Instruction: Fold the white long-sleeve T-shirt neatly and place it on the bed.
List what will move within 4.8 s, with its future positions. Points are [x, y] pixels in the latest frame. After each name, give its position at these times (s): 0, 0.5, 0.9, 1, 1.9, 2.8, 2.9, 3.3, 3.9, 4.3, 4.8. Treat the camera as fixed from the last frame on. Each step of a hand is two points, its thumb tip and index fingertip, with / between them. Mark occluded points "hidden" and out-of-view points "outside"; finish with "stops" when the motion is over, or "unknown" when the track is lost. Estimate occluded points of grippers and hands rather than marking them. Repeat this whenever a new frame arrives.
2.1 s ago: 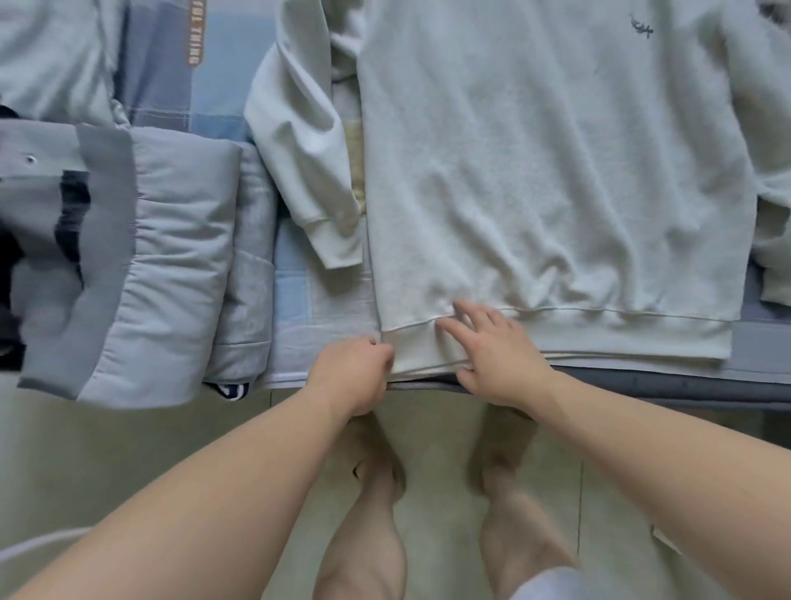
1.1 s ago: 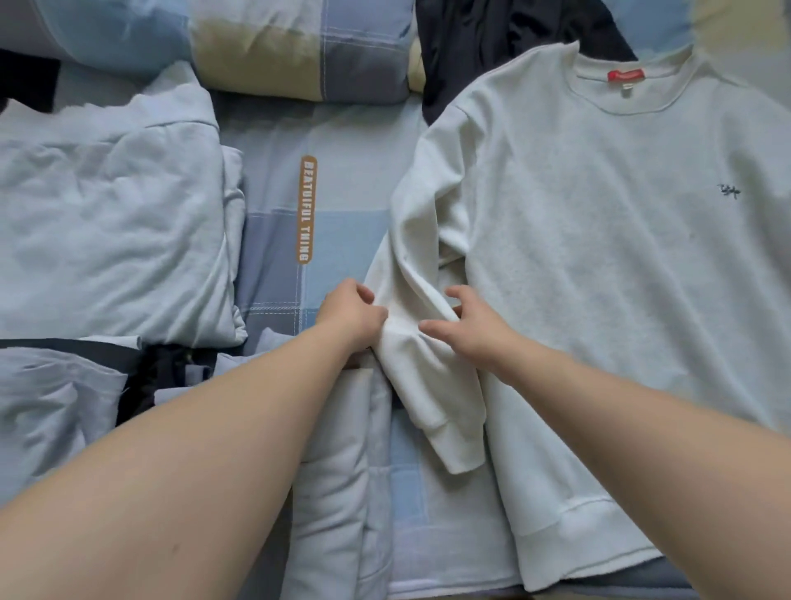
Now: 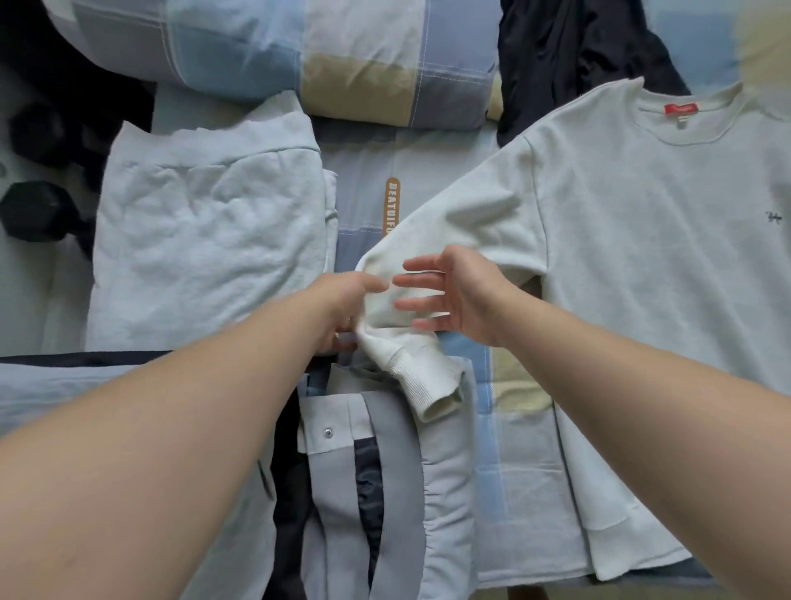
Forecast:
white long-sleeve shirt: [680, 291] [662, 281] [549, 244] [529, 235] [530, 240] [732, 297] [732, 297] [732, 297] outside outside outside
left hand: [391, 287]/[386, 296] [292, 263]/[310, 256] [242, 260]/[216, 263] [228, 277]/[200, 273] [193, 288]/[182, 245] outside/[777, 308] outside outside outside outside outside
right hand: [436, 270]/[401, 268] [402, 279]/[375, 275] [289, 264]/[279, 237] [284, 266]/[277, 238] [247, 291]/[227, 276] outside outside outside outside outside outside

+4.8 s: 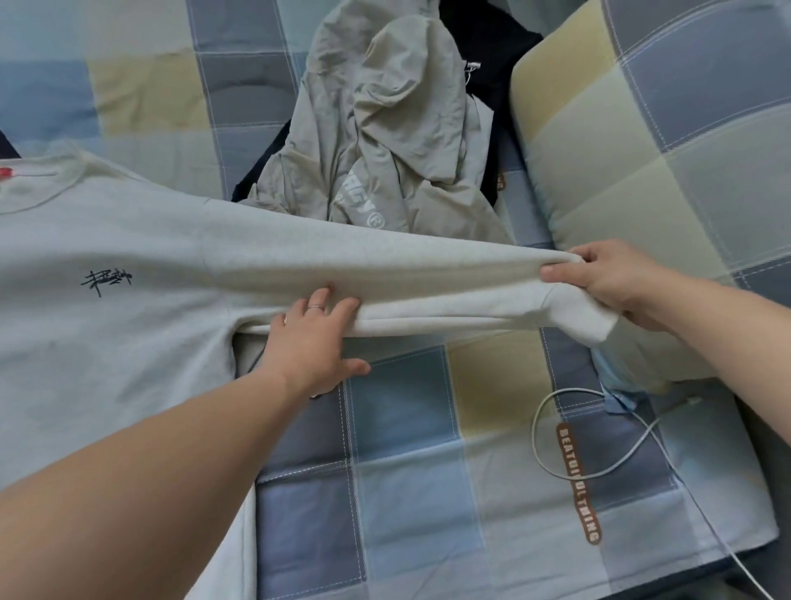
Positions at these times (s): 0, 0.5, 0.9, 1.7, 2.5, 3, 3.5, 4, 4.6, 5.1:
white long-sleeve shirt: [87, 359] [145, 355] [124, 362] [159, 347] outside outside outside outside outside outside
left hand: [363, 359]/[352, 303] [373, 357]/[384, 347] [363, 341]/[369, 312] [379, 354]/[359, 300] [159, 560]/[158, 514] outside outside outside outside outside
right hand: [537, 276]/[541, 277] [575, 250]/[577, 232] [418, 304]/[415, 265] [423, 338]/[431, 300] [205, 490]/[248, 448] [252, 562]/[251, 575] outside outside outside outside

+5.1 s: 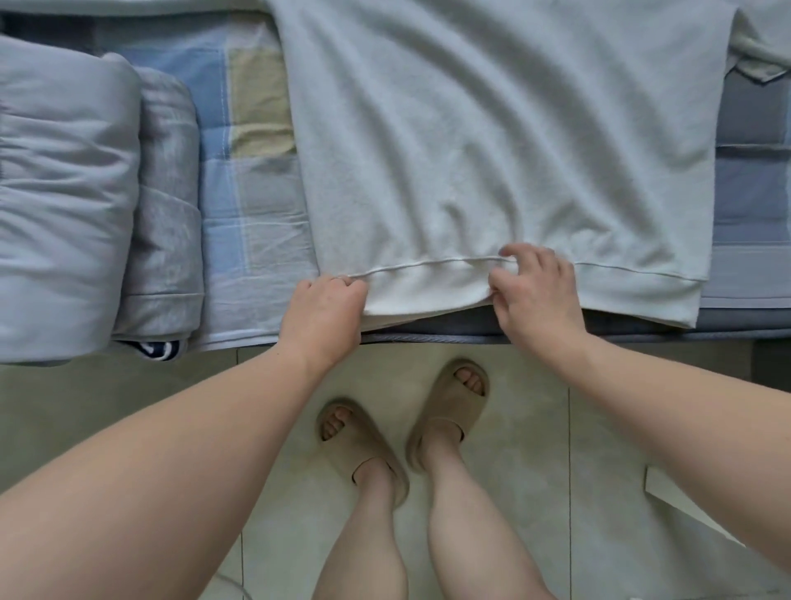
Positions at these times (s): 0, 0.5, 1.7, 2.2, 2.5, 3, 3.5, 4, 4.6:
white long-sleeve shirt: [507, 99] [508, 83] outside outside outside [535, 60] [534, 110] [602, 123] [652, 107]
left hand: [339, 311]/[352, 303] [301, 333]/[318, 327] outside outside outside outside outside outside outside
right hand: [503, 303]/[504, 297] [481, 326]/[478, 332] outside outside outside outside outside outside outside

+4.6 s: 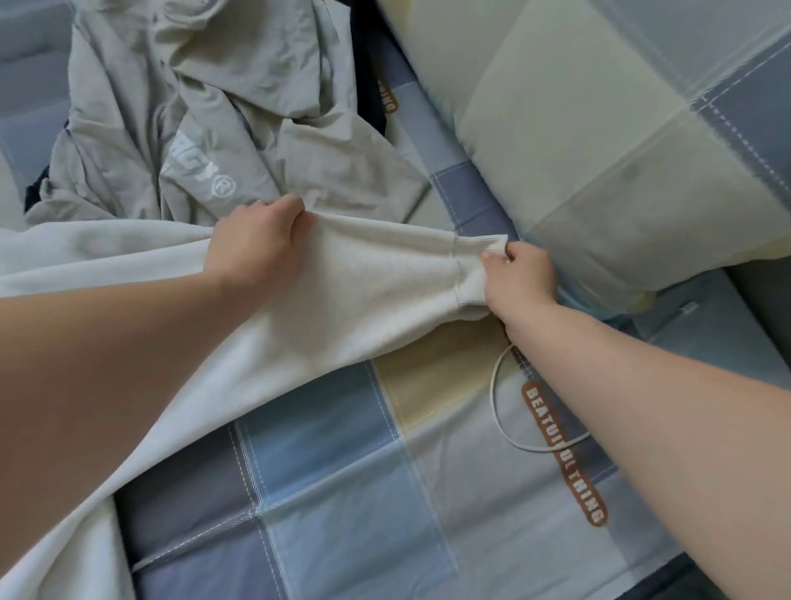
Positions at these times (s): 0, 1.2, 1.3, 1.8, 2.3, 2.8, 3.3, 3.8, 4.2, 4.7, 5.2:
white long-sleeve shirt: [173, 427] [51, 474] [64, 475] [51, 499] [88, 465] [109, 459] [113, 447] [95, 445] [94, 435] [110, 434] [104, 482]
left hand: [300, 209]/[288, 226] [62, 214]/[63, 228] [82, 219]/[71, 232] outside outside outside outside outside outside outside outside
right hand: [488, 251]/[489, 270] [300, 215]/[310, 219] [279, 216]/[295, 220] [165, 230]/[186, 229] [32, 218]/[46, 229] [57, 214]/[62, 211] outside outside outside outside outside

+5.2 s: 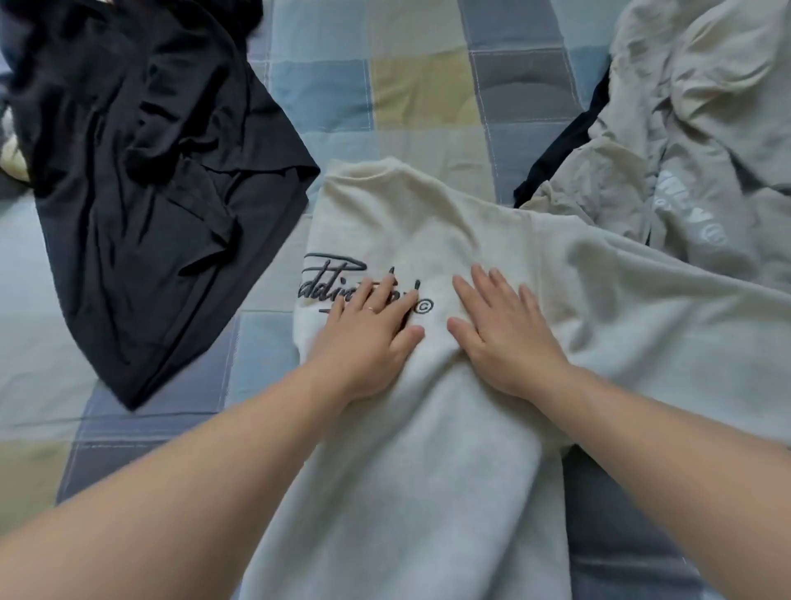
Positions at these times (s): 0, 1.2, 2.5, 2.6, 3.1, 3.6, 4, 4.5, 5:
white long-sleeve shirt: [426, 445] [423, 570] [421, 563] [423, 566] [425, 560] [438, 561] [420, 547] outside [417, 540]
left hand: [419, 321]/[416, 284] outside outside outside outside outside outside outside outside
right hand: [453, 312]/[459, 269] outside outside outside outside outside outside outside outside

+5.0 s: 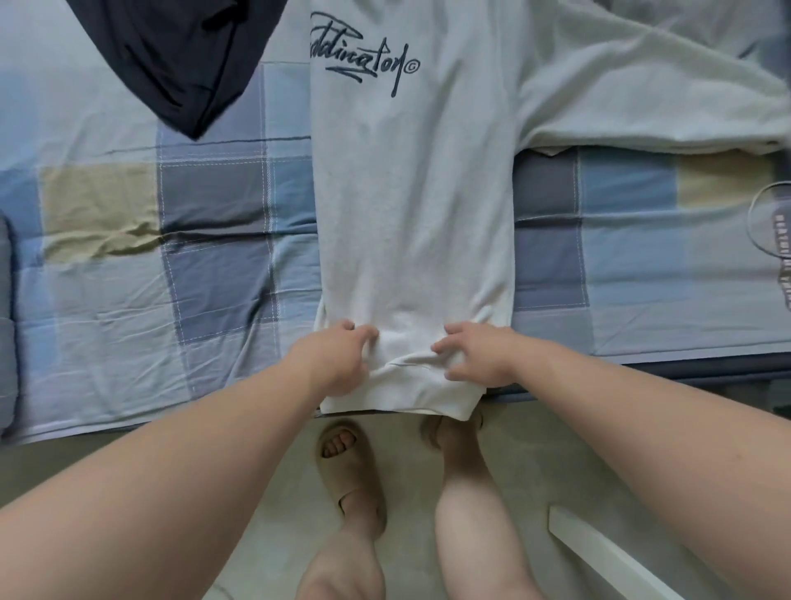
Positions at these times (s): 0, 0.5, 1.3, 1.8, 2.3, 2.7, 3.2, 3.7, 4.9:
white long-sleeve shirt: [417, 179] [431, 157] [539, 96] [527, 67] [432, 168] [418, 164] [403, 159] [408, 157] [412, 177]
left hand: [361, 363]/[373, 337] [500, 202]/[499, 159] [651, 173]/[665, 123] outside/[724, 5] [478, 43]/[480, 35] [253, 18]/[252, 1] outside/[237, 7] [358, 30]/[358, 14] [376, 114]/[356, 76]
right hand: [445, 369]/[432, 344] [619, 162]/[627, 134] [772, 101]/[768, 110] [740, 20]/outside outside [385, 68]/[376, 44] [378, 88]/[374, 73] [426, 8]/outside [406, 117]/[408, 76]

